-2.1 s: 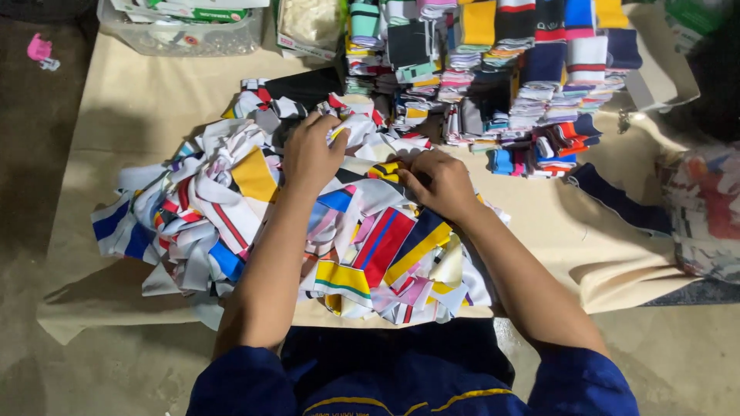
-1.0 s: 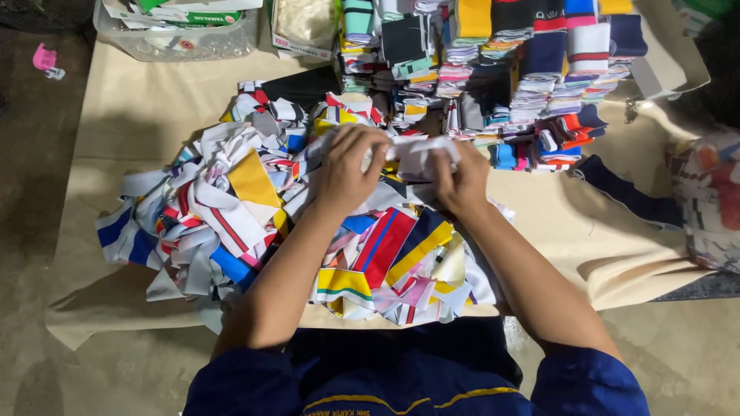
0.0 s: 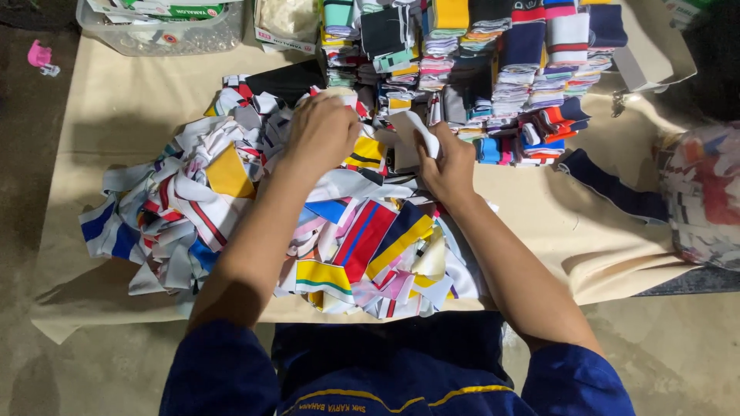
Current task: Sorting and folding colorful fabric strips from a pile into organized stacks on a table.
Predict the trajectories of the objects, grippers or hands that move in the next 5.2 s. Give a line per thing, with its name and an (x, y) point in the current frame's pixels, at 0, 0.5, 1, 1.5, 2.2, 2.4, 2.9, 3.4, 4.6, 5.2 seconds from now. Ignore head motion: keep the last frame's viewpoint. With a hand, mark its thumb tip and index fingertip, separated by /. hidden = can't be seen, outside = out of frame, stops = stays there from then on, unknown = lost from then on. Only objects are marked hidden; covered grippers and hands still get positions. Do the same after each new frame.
white strip with yellow and purple bands: (423, 135) (422, 142) (424, 141) (421, 143) (420, 134) (409, 154) (406, 155) (405, 154) (405, 152) hidden
left hand: (355, 127)/(355, 127) (356, 125)/(354, 131) (363, 130)/(367, 119) (363, 130)/(370, 121) (395, 153)/(389, 157) (395, 122)/(387, 140) (377, 77)/(357, 40) (385, 51)/(374, 29) (365, 131)/(360, 101) (364, 130)/(362, 117)
right hand: (417, 136)/(423, 142) (422, 141)/(413, 126) (417, 138)/(414, 133) (412, 146)/(412, 134) (426, 136)/(412, 122) (408, 162)/(399, 148) (401, 162)/(398, 148) (401, 161)/(396, 146) (401, 150)/(398, 146) (402, 159)/(402, 149)

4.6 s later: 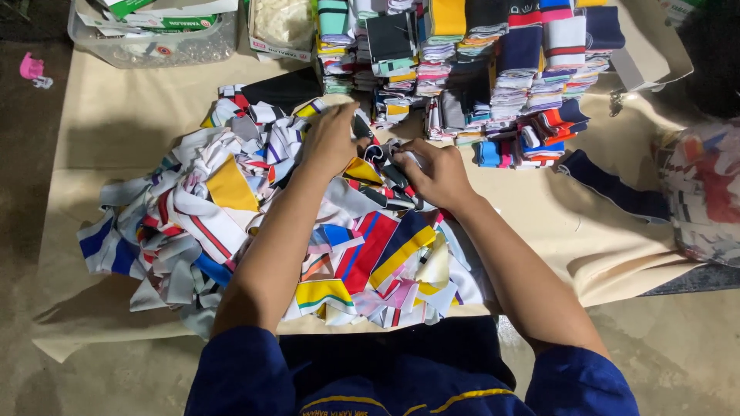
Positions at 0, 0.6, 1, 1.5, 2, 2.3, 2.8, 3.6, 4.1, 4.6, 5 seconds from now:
white strip with yellow and purple bands: (406, 159) hidden hidden hidden hidden hidden (397, 148) (397, 127) (381, 155) (399, 147) (371, 140)
left hand: (365, 139)/(358, 109) (362, 137)/(360, 125) (357, 134)/(361, 127) (356, 126)/(365, 122) (327, 126)/(327, 125) (350, 121)/(352, 132) (391, 142)/(395, 151) (350, 138)/(360, 130) (360, 161)/(380, 142) (365, 159)/(367, 155) (339, 128)/(353, 115)
right hand: (402, 157)/(398, 154) (402, 166)/(402, 156) (403, 164)/(403, 158) (403, 164)/(404, 160) (405, 164)/(406, 158) (406, 162)/(407, 157) (396, 154)/(400, 132) (480, 126)/(464, 135) (404, 160)/(393, 157) (445, 144)/(433, 153) (420, 159)/(415, 170)

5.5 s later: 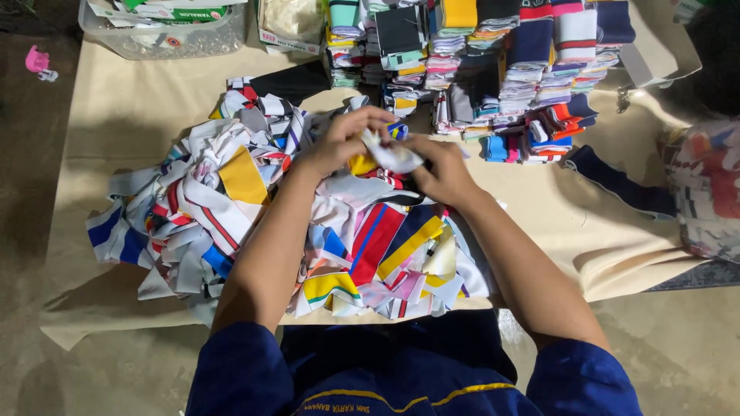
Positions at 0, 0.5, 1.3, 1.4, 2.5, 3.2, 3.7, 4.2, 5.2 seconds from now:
white strip with yellow and purple bands: (393, 155) (429, 153) hidden hidden hidden hidden hidden hidden hidden
blue strip with yellow stripe: (397, 132) (368, 140) (376, 142) (375, 143) (448, 110) (372, 124) (344, 103) (387, 118) (413, 143)
left hand: (364, 151)/(395, 120) (383, 147)/(385, 146) (383, 124)/(383, 135) (383, 129)/(383, 136) (394, 138)/(400, 140) (357, 108)/(355, 111) (324, 89)/(306, 83) (350, 106)/(341, 115) (398, 150)/(408, 146)
right hand: (408, 160)/(395, 149) (454, 173)/(466, 181) (399, 143)/(395, 111) (396, 145)/(396, 138) (463, 91)/(448, 90) (393, 131)/(388, 110) (372, 121)/(374, 117) (432, 123)/(429, 135) (422, 149)/(417, 162)

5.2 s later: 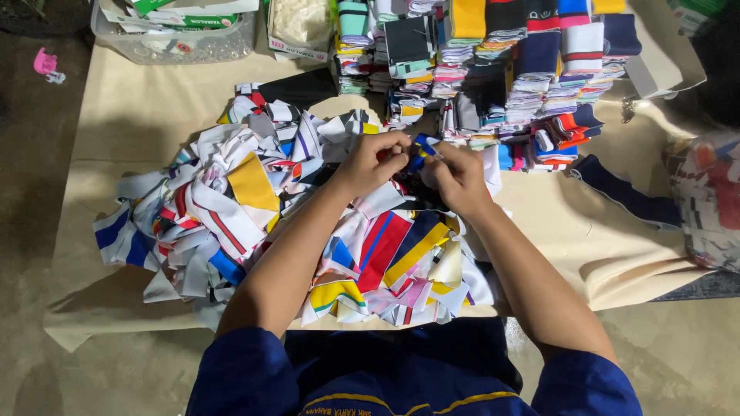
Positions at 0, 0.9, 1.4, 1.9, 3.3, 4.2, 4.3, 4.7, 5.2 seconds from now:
blue strip with yellow stripe: (421, 151) (390, 135) (368, 125) (380, 134) (377, 135) (398, 133) (392, 132) (353, 164) (419, 153)
left hand: (405, 158)/(415, 154) (360, 122)/(364, 118) (362, 119)/(356, 124) (372, 137)/(356, 128) (324, 115)/(316, 131) (385, 115)/(380, 122) (355, 112)/(348, 124) (338, 112)/(327, 121) (432, 148)/(414, 165)
right hand: (429, 157)/(425, 170) (464, 165)/(453, 151) (458, 129)/(453, 112) (413, 141)/(426, 127) (426, 148)/(425, 151) (457, 131)/(451, 155) (453, 124)/(449, 153) (437, 140)/(441, 155) (440, 144)/(439, 152)

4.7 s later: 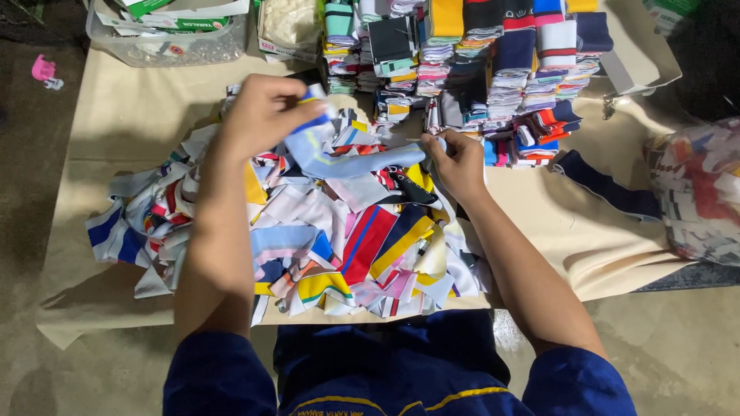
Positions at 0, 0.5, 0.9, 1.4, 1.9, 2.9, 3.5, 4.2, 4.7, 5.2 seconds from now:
blue strip with yellow stripe: (341, 159) (405, 149) (399, 146) (410, 158) (416, 141) (405, 156) (400, 152) (417, 132) (413, 132) (405, 161)
left hand: (325, 108)/(314, 117) (417, 144)/(401, 160) (385, 121)/(371, 149) (415, 149)/(403, 164) (396, 131)/(379, 154) (419, 158)/(409, 155) (414, 152)/(391, 161) (389, 142)/(369, 153) (332, 152)/(332, 143) (295, 200)/(294, 199)
right hand: (423, 136)/(428, 151) (425, 140)/(425, 148) (413, 151)/(418, 146) (416, 151)/(416, 144) (438, 130)/(441, 132) (422, 145)/(423, 139) (421, 153)/(411, 153) (476, 120)/(464, 123) (535, 110)/(521, 116) (553, 107)/(546, 123)

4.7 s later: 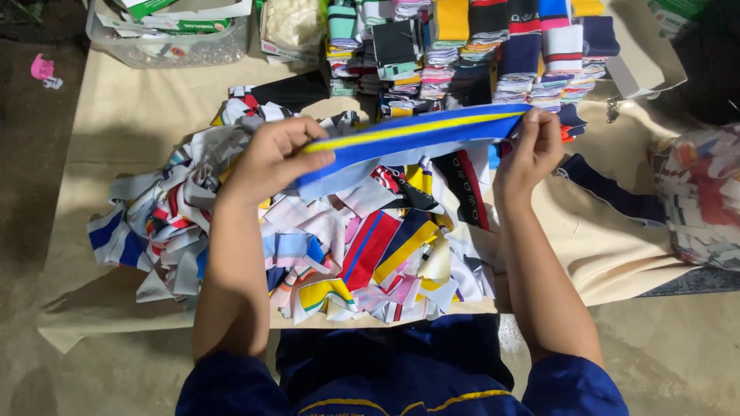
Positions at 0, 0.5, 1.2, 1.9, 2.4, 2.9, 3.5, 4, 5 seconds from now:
blue strip with yellow stripe: (414, 136) (407, 165) (443, 165) (356, 182) (314, 189) (367, 179) (400, 174) (374, 154) (385, 153)
left hand: (334, 157)/(333, 149) (296, 205)/(295, 203) (313, 183)/(309, 176) (317, 177)/(318, 165) (318, 172)/(319, 169) (320, 183)/(322, 164) (373, 171)/(394, 151) (341, 152)/(354, 141) (346, 159)/(348, 152)
right hand: (536, 114)/(523, 120) (555, 112)/(547, 127) (585, 148)/(582, 155) (396, 160)/(397, 157) (319, 183)/(313, 189) (416, 140)/(400, 127) (393, 183)/(394, 148) (411, 157)/(412, 151) (442, 199)/(463, 187)

